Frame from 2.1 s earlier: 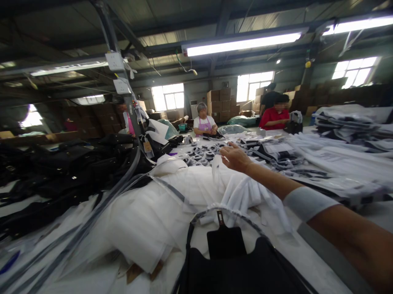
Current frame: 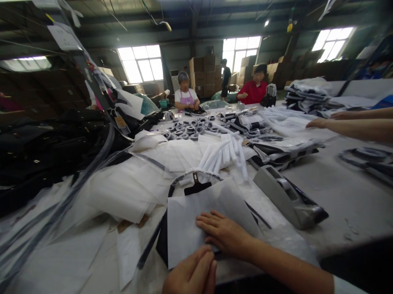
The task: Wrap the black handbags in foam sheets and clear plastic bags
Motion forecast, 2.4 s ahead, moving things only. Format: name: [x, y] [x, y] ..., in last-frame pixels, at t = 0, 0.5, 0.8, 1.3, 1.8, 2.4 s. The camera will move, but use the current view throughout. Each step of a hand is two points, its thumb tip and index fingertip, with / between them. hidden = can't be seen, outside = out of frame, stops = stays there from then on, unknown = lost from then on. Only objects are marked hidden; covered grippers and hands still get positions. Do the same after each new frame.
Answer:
left hand: [206, 261]/[212, 253] [201, 240]/[206, 227] stops
right hand: [206, 242]/[194, 225] [211, 231]/[207, 227] [212, 233]/[206, 235] [207, 233]/[204, 226] [213, 239]/[205, 217] [214, 233]/[203, 214]

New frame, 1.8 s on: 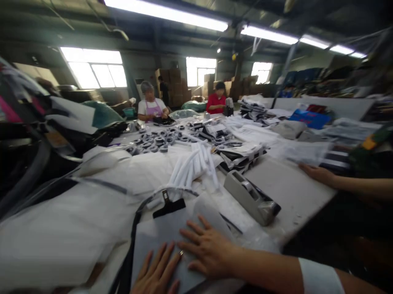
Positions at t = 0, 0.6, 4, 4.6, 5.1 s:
black handbag: [178, 247] [178, 247] [175, 241] [177, 256] [176, 259]
thin white wrapping sheet: [178, 243] [178, 247] [179, 245] [188, 255] [185, 258]
right hand: [188, 270]/[177, 245] [189, 262]/[175, 241] [187, 243]/[181, 219] [177, 209]/[172, 200] [178, 236]/[171, 239]

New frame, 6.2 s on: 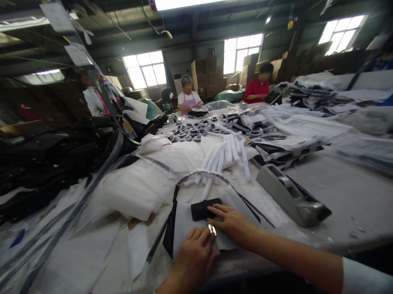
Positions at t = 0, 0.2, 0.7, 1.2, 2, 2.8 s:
right hand: [218, 228]/[207, 221] [220, 228]/[208, 223] [217, 229]/[210, 226] [210, 227]/[213, 229] [222, 230]/[210, 223] [212, 227]/[212, 229]

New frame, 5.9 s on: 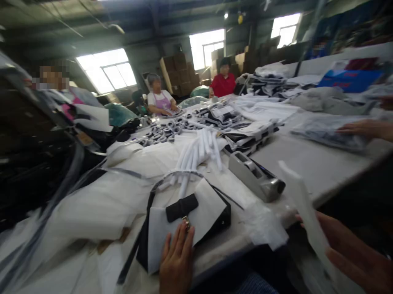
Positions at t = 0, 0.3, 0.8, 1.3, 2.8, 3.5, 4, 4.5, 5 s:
folded white foam strip: [310, 220] [164, 234] [179, 234] [179, 234] [185, 228] [186, 223] [187, 221] [187, 224] [184, 228]
white foam tube: [216, 153] [216, 153] [216, 153] [216, 153] [216, 153] [218, 148] [257, 260] hidden hidden
left hand: [184, 245]/[192, 229] [186, 248]/[193, 238] [188, 253]/[192, 240] [184, 254]/[188, 245] [190, 237]/[192, 222] unknown
right hand: [320, 251]/[308, 215] [193, 239]/[175, 227] [200, 234]/[186, 230] [200, 235]/[188, 232] [229, 226]/[225, 219] [216, 154]/[219, 149] [287, 244]/[271, 231] [225, 226]/[220, 222] [219, 223]/[204, 221]

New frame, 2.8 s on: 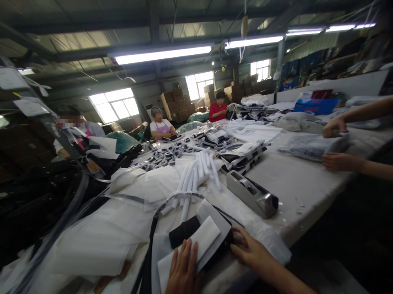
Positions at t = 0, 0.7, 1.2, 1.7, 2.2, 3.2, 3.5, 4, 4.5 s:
black handbag: [192, 247] [191, 247] [190, 247] [190, 249] [190, 247] [191, 246] [190, 246] [186, 243] [182, 238]
thin white wrapping sheet: [192, 247] [192, 247] [192, 247] [192, 247] [192, 247] [192, 247] [192, 247] [178, 239] [171, 234]
folded white foam strip: [189, 252] [191, 247] [192, 244] [191, 247] [189, 251] [189, 252] [188, 252] [176, 248] [170, 241]
white foam tube: [214, 171] [215, 168] [261, 278] hidden hidden hidden hidden hidden hidden
right hand: [232, 245]/[228, 239] [214, 173]/[216, 169] [282, 253]/[269, 244] [228, 245]/[223, 241] [222, 242]/[207, 240] [237, 259]/[236, 254] [232, 273]/[229, 258] [229, 254]/[221, 243] [239, 224]/[234, 226]

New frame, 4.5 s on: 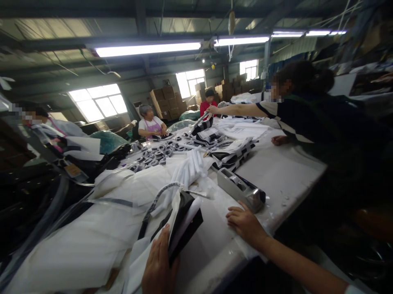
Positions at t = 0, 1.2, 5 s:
thin white wrapping sheet: [161, 237] [157, 236] [189, 244]
clear plastic bag with label: [230, 212] [228, 209] [193, 194]
right hand: [229, 221]/[225, 223] [223, 215]/[223, 218] [188, 202]/[188, 197]

